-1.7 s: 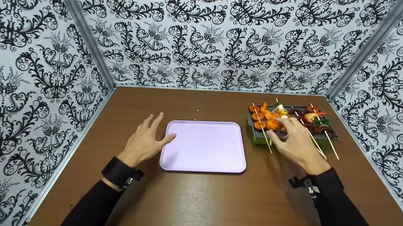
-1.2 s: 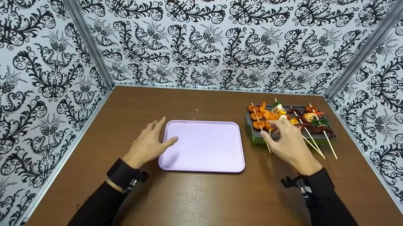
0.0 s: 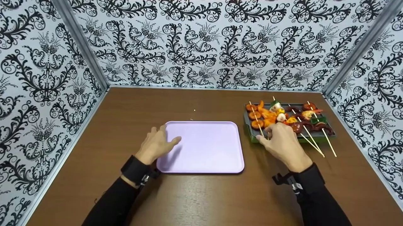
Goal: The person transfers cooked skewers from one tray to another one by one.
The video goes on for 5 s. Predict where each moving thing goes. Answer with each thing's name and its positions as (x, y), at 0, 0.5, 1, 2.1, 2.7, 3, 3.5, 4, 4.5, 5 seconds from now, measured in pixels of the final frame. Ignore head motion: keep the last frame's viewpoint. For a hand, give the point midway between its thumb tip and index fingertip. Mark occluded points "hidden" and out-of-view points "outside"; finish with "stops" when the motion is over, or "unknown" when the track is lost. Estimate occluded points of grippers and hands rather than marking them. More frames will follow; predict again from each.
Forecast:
skewer of three orange-brown round slices: (255, 116) (255, 116) (255, 117) (254, 116) (250, 113) (243, 115) (228, 120) (212, 124) (196, 130) (182, 137)
left hand: (174, 132) (168, 137) (162, 139) stops
right hand: (263, 137) (263, 138) (263, 139) (262, 140) (256, 140) (250, 143) (234, 149) (217, 153) (200, 158) (185, 166)

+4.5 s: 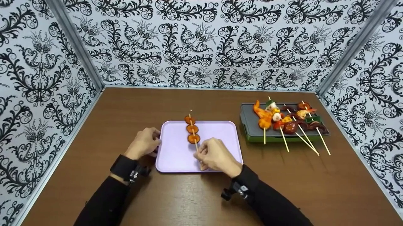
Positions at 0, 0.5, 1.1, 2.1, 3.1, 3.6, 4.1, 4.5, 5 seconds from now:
skewer of three orange-brown round slices: (193, 129) (179, 137) (170, 139) stops
right hand: (197, 158) (183, 166) (171, 169) (169, 169) (180, 158) (191, 152) (206, 148) (225, 142) (247, 134)

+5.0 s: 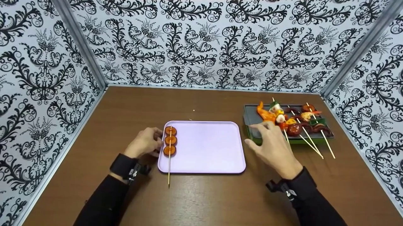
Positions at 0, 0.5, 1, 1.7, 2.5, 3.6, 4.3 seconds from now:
orange chicken wing skewer: (268, 117) (268, 117) (268, 117) (267, 118) (264, 118) (258, 119) (242, 114)
right hand: (250, 136) (259, 134) (266, 137) (266, 136) (267, 140) (265, 140) (250, 138)

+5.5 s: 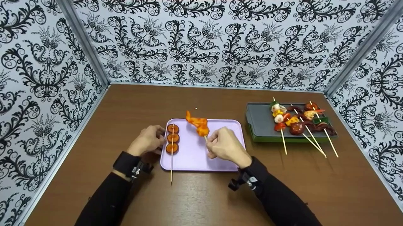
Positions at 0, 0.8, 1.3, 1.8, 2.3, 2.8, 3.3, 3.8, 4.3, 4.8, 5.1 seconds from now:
orange chicken wing skewer: (200, 124) (188, 134) stops
right hand: (209, 147) (195, 158) (186, 163) (187, 161) (195, 149) (210, 138) (229, 130) (249, 131) (268, 129) (278, 132) (281, 136)

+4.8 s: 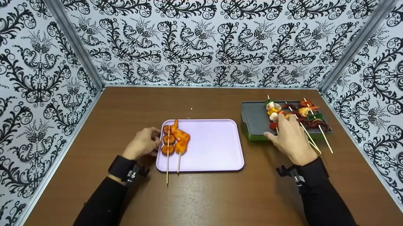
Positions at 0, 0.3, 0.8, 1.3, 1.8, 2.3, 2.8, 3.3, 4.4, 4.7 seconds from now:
vegetable skewer with green, white, yellow and red pieces: (273, 112) (273, 112) (273, 112) (273, 112) (273, 113) (272, 112) (272, 108) (271, 104) (253, 106) (245, 109)
right hand: (273, 130) (276, 134) (281, 142) (281, 142) (282, 143) (281, 142) (278, 135) (276, 131) (258, 136) (252, 139)

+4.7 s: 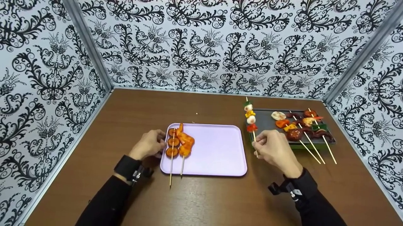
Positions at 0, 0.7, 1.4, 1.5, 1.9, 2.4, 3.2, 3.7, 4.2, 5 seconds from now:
vegetable skewer with green, white, yellow and red pieces: (250, 116) (234, 122) (216, 131) (213, 132) (205, 135) (201, 139) (199, 141) stops
right hand: (255, 146) (241, 152) (223, 161) (221, 163) (212, 166) (205, 170) (198, 172) (200, 168) (205, 163) (221, 158)

